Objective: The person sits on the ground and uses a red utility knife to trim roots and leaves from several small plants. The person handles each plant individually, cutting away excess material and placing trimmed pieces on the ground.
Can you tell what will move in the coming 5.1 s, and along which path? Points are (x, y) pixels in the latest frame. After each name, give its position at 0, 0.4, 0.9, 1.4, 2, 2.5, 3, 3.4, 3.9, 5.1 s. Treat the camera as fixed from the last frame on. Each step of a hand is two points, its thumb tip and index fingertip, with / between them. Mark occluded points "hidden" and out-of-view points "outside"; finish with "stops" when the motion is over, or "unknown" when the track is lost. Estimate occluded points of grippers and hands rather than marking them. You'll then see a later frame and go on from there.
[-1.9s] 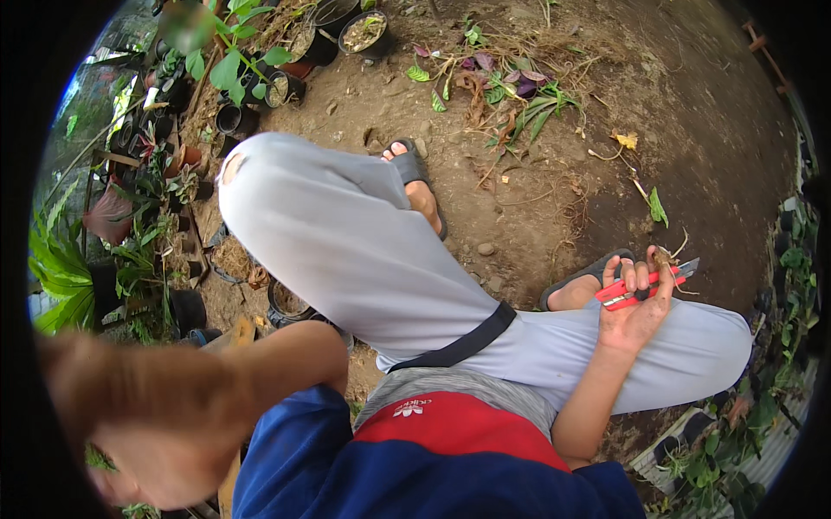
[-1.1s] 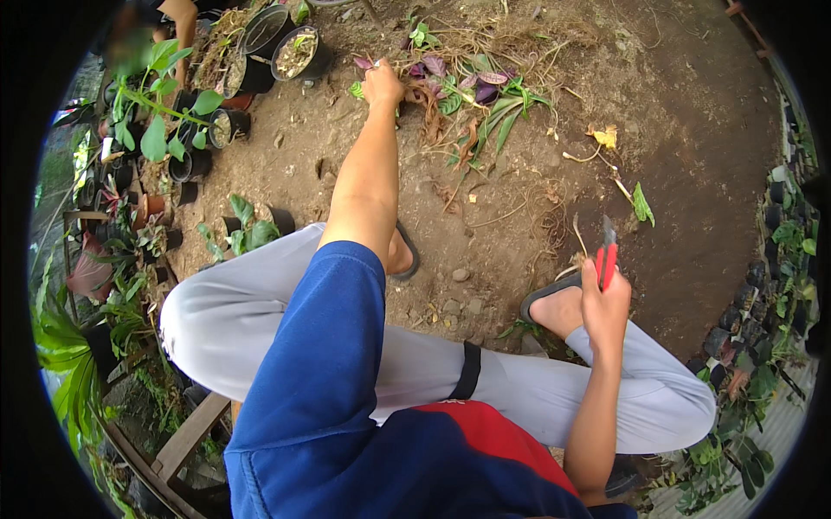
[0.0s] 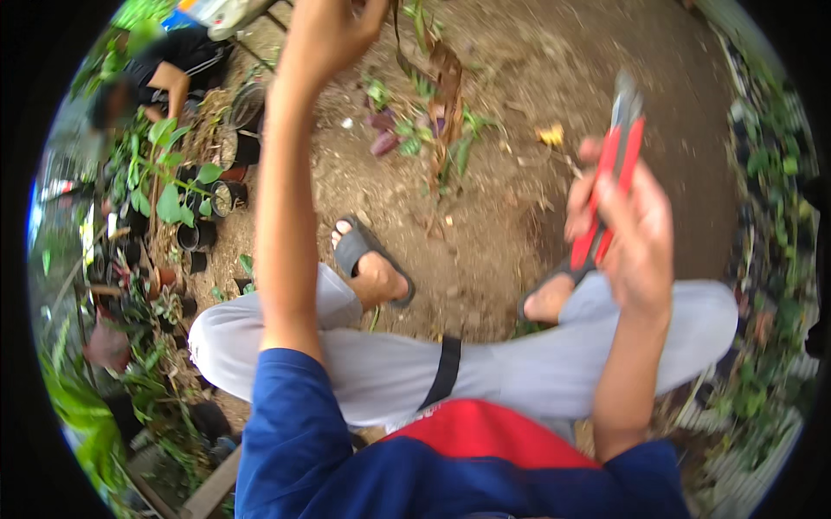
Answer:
red utility knife: (610, 175) (658, 176) (656, 178) (598, 154) (613, 175) (542, 181) (648, 146) (665, 125) (627, 212) (639, 227)
plant with striped green and purple leaves: (418, 52) (560, 208) (576, 221) (463, 172) (451, 150) (452, 153) (498, 166) (531, 185) (530, 154) (563, 158)
sprout with one green leaf: (594, 177) (594, 177) (594, 177) (580, 171) (598, 181) (614, 206) (614, 206) (614, 206) (614, 206) hidden
dried brown leaf: (447, 97) (507, 183) (521, 286) (458, 224) (452, 211) (461, 212) (465, 235) (538, 280) (567, 258) (537, 273)
left hand: outside (476, 69)/(478, 31) (453, 128)/(453, 94) (386, 142)/(389, 116) (368, 133)/(373, 106) (364, 137)/(367, 112) (415, 155)/(407, 136) (493, 152)/(476, 147) (519, 146)/(496, 138) (541, 172)/(539, 113)
right hand: (606, 177)/(581, 145) (642, 144)/(634, 126) (633, 124)/(644, 129) (589, 170)/(598, 162) (609, 187)/(615, 178) (544, 196)/(550, 185) (633, 130)/(634, 133) (666, 83)/(656, 73) (618, 256)/(597, 233) (591, 257)/(597, 223)

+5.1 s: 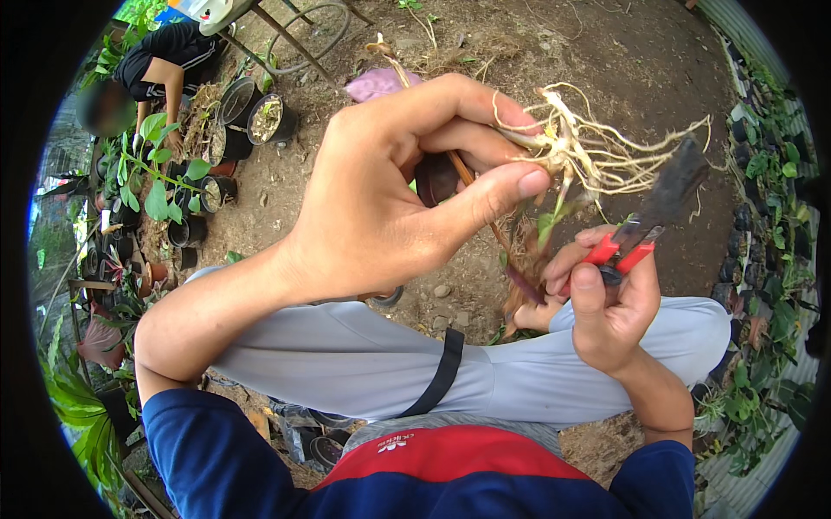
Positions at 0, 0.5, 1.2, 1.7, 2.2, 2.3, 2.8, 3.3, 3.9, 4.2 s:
red utility knife: (632, 240) (601, 233) (599, 237) (593, 240) (602, 229) (601, 232) (608, 212) (594, 234) (634, 207) (651, 195)
plant with striped green and purple leaves: (545, 169) (547, 170) (564, 185) (560, 183) (556, 201) (555, 204) (564, 208) (550, 191) (505, 168) (465, 130)
small rooted shoot with one leaf: (556, 218) (557, 214) (572, 242) (576, 246) (582, 263) (581, 261) (582, 265) (578, 238) (595, 242) (611, 182)
dried brown leaf: (522, 285) (522, 345) (537, 381) (513, 358) (458, 348) (456, 350) (453, 355) (464, 372) (472, 333) (479, 300)
left hand: (523, 181)/(523, 114) (526, 177)/(516, 123) (544, 200)/(538, 157) (525, 200)/(525, 148) (532, 213)/(537, 174) (535, 213)/(536, 179) (534, 218)/(538, 186) (551, 200)/(554, 166) (496, 180)/(499, 149) (461, 128)/(461, 105)
right hand: (579, 272)/(587, 233) (572, 231)/(589, 201) (556, 232)/(585, 197) (550, 242)/(573, 208) (563, 244)/(574, 213) (559, 245)/(571, 215) (548, 238)/(564, 216) (548, 239)/(559, 217) (596, 225)/(587, 202) (625, 194)/(617, 190)

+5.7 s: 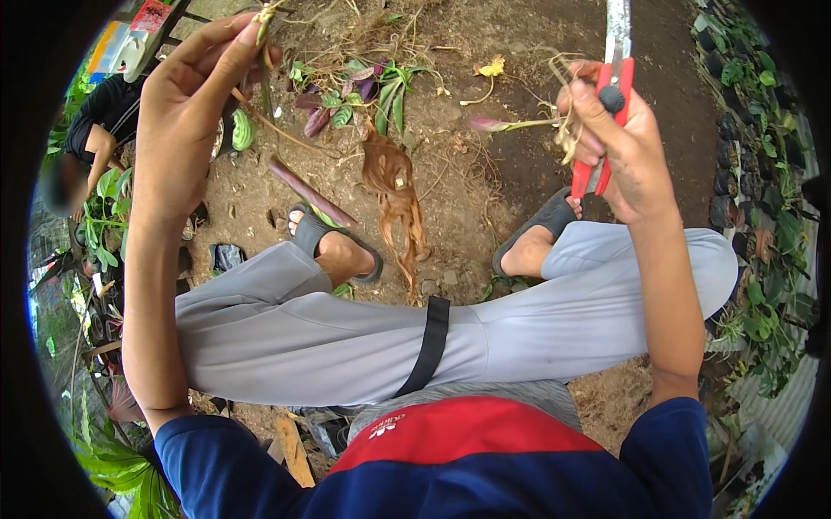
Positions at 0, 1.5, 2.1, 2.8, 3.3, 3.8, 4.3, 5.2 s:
red utility knife: (610, 104) (610, 108) (545, 125) (652, 103) (696, 107) (723, 110) (706, 111) (689, 105)
plant with striped green and purple leaves: (262, 78) (381, 127) (418, 133) (560, 59) (616, 66) (655, 60) (629, 66) (610, 71)
small rooted shoot with one leaf: (535, 125) (548, 140) stops
dried brown leaf: (393, 195) (412, 240) (425, 246) (514, 150) (361, 190) (356, 168) (351, 146) (351, 146)
left hand: (247, 39)/(262, 23) (387, 130)/(390, 91) (406, 167)/(394, 96) (311, 41)/(309, 6) (284, 71)/(286, 53) (166, 106)/(179, 87) (178, 102)/(218, 68) (201, 146)/(214, 113)
right hand: (579, 85)/(569, 73) (596, 77)/(575, 65) (475, 148)/(472, 125) (619, 77)/(609, 73) (665, 84)/(659, 85) (695, 89)/(694, 88) (682, 91)/(678, 93) (663, 88)/(662, 90)

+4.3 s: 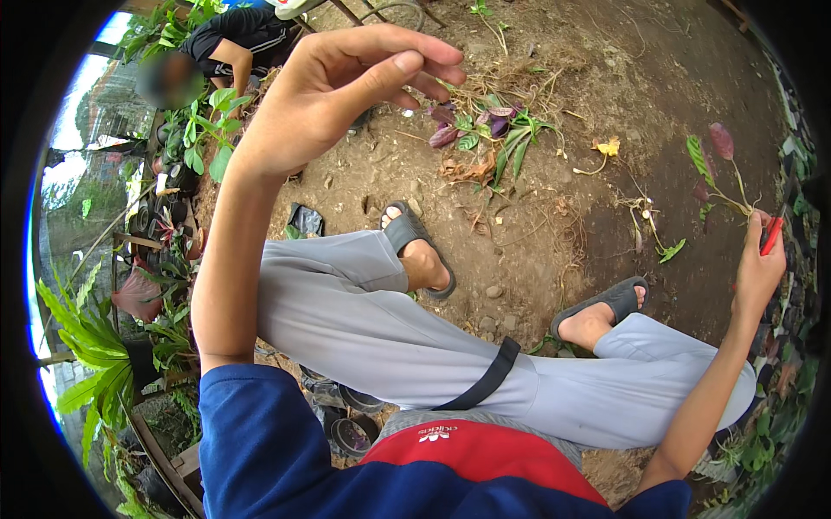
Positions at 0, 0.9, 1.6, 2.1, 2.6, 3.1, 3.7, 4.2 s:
red utility knife: (771, 235) (759, 227) (748, 223) (753, 223) (752, 217) (749, 220) (752, 216) (749, 203)
plant with striped green and purple leaves: (722, 182) (707, 182) (691, 184) (694, 187) (689, 188) (690, 191) (697, 190) (709, 182)
left hand: (417, 60)/(451, 55) (449, 109)/(475, 93) (475, 108)/(500, 106) (416, 181)/(422, 179) (412, 290)/(418, 276) (555, 274)/(571, 250) (598, 280)/(617, 259) (569, 249)/(576, 233)
right hand: (757, 214)/(754, 214) (743, 208)/(742, 209) (733, 208)/(732, 209) (734, 208)/(735, 206) (730, 207)/(731, 205) (729, 212)/(727, 213) (735, 210)/(736, 208) (735, 201)/(741, 204)

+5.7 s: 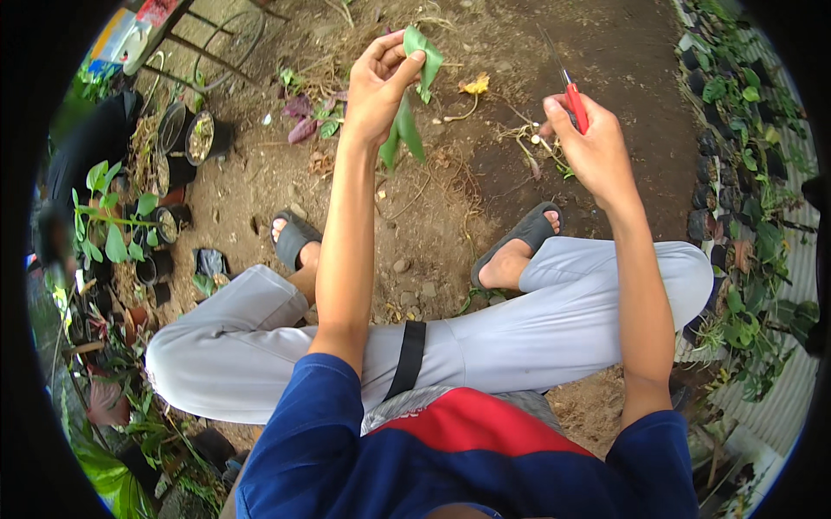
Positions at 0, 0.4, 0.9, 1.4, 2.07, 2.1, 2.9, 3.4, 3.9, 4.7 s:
red utility knife: (575, 104) (599, 116) (643, 134) (641, 129) (649, 155) (641, 156) (592, 154) (596, 163) (655, 148) (693, 181)
plant with long green leaves and roots: (413, 91) (583, 178) (598, 153) (557, 153) (444, 109) (438, 109) (459, 110) (493, 179) (495, 197) (486, 195)
left hand: (423, 55)/(413, 36) (578, 176)/(597, 140) (576, 120)/(575, 75) (548, 102)/(543, 81) (403, 27)/(419, 22) (392, 28)/(409, 24) (447, 30)/(462, 25) (518, 75)/(539, 85) (506, 65)/(542, 79) (469, 47)/(513, 61)
right hand: (551, 103)/(549, 106) (579, 97)/(551, 101) (612, 122)/(591, 100) (616, 110)/(587, 97) (627, 129)/(600, 161) (616, 135)/(595, 168) (559, 167)/(544, 174) (573, 155)/(566, 149) (603, 130)/(602, 121) (669, 152)/(634, 140)

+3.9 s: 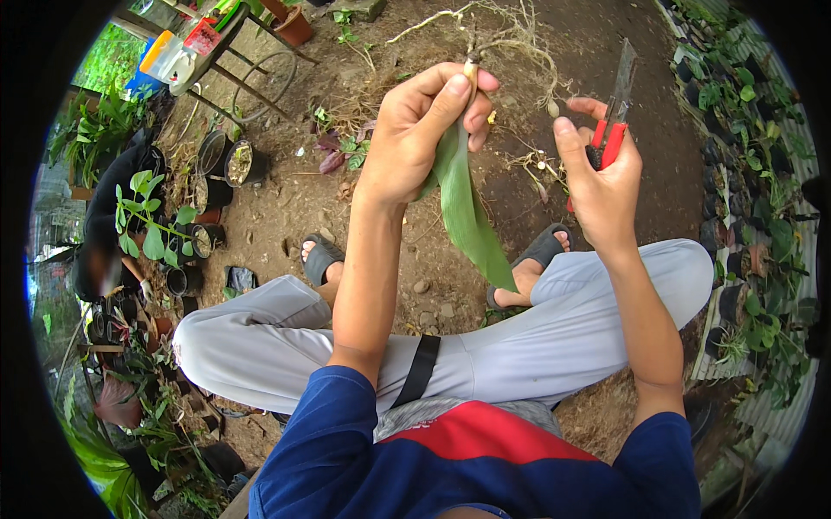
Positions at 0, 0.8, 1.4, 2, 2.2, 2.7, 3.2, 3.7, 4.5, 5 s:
red utility knife: (610, 130) (638, 141) (660, 145) (656, 135) (650, 134) (554, 178) (579, 161) (582, 121) (608, 118) (608, 117)
plant with long green leaves and roots: (460, 162) (447, 160) (443, 173) (469, 170) (473, 167) (477, 165) (493, 174) (493, 176) (479, 167) (476, 166)
left hand: (463, 78)/(495, 86) (440, 71)/(475, 78) (453, 76)/(478, 98) (466, 89)/(480, 103) (465, 86)/(482, 102) (442, 72)/(469, 84) (463, 84)/(485, 94) (469, 86)/(485, 90) (472, 91)/(483, 86) (475, 97)/(484, 89)
right hand: (561, 122)/(563, 118) (607, 120)/(580, 120) (621, 122)/(599, 111) (612, 113)/(598, 106) (644, 111)/(597, 96) (593, 139)/(519, 114) (616, 122)/(564, 80) (599, 123)/(580, 72) (582, 127)/(592, 76) (583, 128)/(612, 78)

